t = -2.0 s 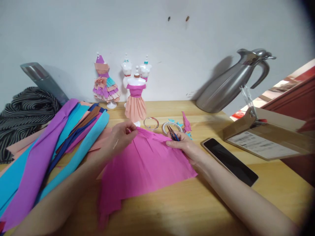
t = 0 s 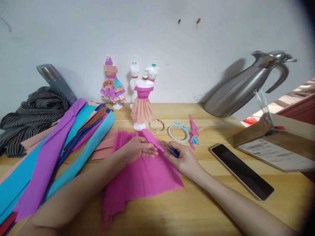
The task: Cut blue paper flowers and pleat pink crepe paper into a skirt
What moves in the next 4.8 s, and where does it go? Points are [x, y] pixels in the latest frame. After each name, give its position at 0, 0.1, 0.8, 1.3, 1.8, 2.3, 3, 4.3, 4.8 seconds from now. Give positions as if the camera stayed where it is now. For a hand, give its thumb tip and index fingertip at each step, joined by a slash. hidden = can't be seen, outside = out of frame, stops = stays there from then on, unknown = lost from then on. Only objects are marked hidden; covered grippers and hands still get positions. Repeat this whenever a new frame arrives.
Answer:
blue thread snips: [171, 149] [172, 149] [172, 148] [170, 147] [168, 158] [170, 157] [168, 158] [165, 155] [164, 155]
left hand: [158, 145]/[155, 147] [157, 145]/[154, 147] [148, 135]/[144, 136] [150, 141]/[147, 140] [150, 142]/[150, 141] [154, 149]/[155, 144] [156, 150]/[157, 147] stops
right hand: [164, 151]/[169, 155] [165, 151]/[170, 155] [165, 150]/[171, 155] [165, 149]/[169, 153] [163, 150]/[161, 160] [164, 149]/[162, 160] [161, 150]/[161, 159] stops

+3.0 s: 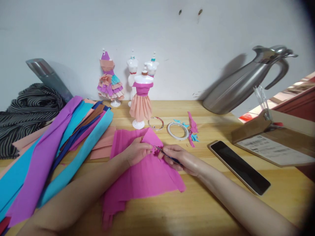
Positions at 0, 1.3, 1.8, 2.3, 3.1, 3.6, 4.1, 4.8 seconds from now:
right hand: [161, 148]/[160, 157] [160, 149]/[159, 157] [159, 149]/[158, 157] [162, 147]/[160, 155] [166, 148]/[167, 151] [166, 146]/[169, 151] [166, 146]/[172, 152] [166, 146]/[172, 151]

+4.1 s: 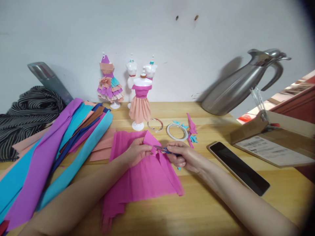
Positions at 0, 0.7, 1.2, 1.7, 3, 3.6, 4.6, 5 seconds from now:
blue thread snips: [168, 151] [168, 151] [166, 152] [167, 152] [167, 149] [165, 147] [159, 146] [158, 146]
left hand: [155, 148]/[156, 146] [155, 149]/[156, 147] [155, 149]/[156, 146] [154, 150]/[157, 146] [157, 146]/[158, 144] [159, 149]/[156, 148] [159, 151]/[156, 152] [158, 151]/[156, 152]
right hand: [166, 148]/[171, 153] [165, 147]/[171, 153] [165, 148]/[172, 153] [165, 147]/[169, 153] [165, 147]/[166, 149] [163, 146]/[168, 151] [158, 145]/[172, 150] [158, 145]/[172, 150]

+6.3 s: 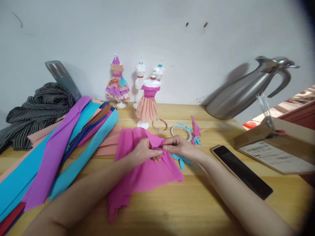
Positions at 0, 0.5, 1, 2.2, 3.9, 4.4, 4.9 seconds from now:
pink crepe paper sheet: [143, 168] [143, 169] [143, 168] [146, 167] [156, 176] [164, 178] [162, 186]
blue thread snips: [161, 148] [160, 148] [160, 148] [182, 140] [186, 146] [192, 144] [191, 143]
left hand: [165, 153]/[163, 151] [166, 153]/[163, 151] [166, 153]/[163, 151] [162, 144]/[162, 143] [164, 142]/[163, 129] [167, 133]/[164, 139] [159, 139]/[158, 148]
right hand: [160, 149]/[162, 156] [160, 149]/[160, 156] [160, 150]/[160, 156] [176, 146]/[184, 148] [180, 155]/[191, 155] [183, 152]/[188, 153] [181, 148]/[183, 152]

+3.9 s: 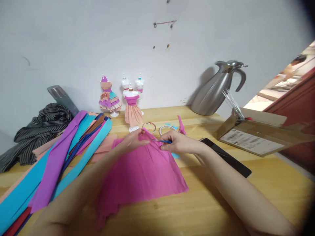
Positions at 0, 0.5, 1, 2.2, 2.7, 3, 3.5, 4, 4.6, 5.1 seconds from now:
pink crepe paper sheet: [144, 170] [147, 168] [144, 174] [144, 182] [144, 183] [144, 183] [145, 184] [145, 180] [135, 163] [135, 160]
blue thread snips: [165, 141] [166, 137] [164, 136] [150, 141] [150, 141] [149, 142] [149, 143] [158, 137] [165, 141] [173, 133]
left hand: [150, 140]/[149, 130] [146, 131]/[146, 137] [140, 137]/[141, 145] [143, 141]/[147, 143] [145, 143]/[148, 144] [144, 143]/[148, 144] [144, 144]/[145, 147] [141, 141]/[143, 144] [122, 127]/[125, 126] [122, 126]/[125, 129]
right hand: [161, 148]/[169, 148] [159, 145]/[166, 146] [155, 141]/[161, 145] [150, 144]/[155, 149] [149, 145]/[154, 150] [150, 145]/[154, 150] [150, 144]/[157, 151] [153, 141]/[156, 146] [157, 149]/[168, 149] [166, 140]/[171, 143]

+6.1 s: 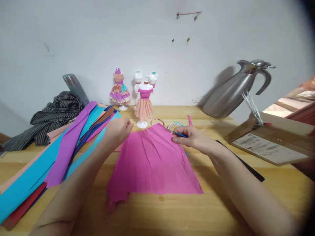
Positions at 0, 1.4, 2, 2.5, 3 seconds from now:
pink crepe paper sheet: [152, 163] [137, 164] [142, 169] [140, 170] [147, 148]
blue thread snips: [179, 134] [168, 165] [180, 138] [157, 179] [171, 145]
left hand: [133, 125]/[130, 131] [139, 139]/[143, 137] [151, 144]/[164, 140] [126, 172]/[126, 172] [131, 141]/[133, 132]
right hand: [170, 140]/[182, 141] [167, 176]/[174, 173] [178, 144]/[183, 148] [161, 187]/[165, 184] [167, 150]/[173, 152]

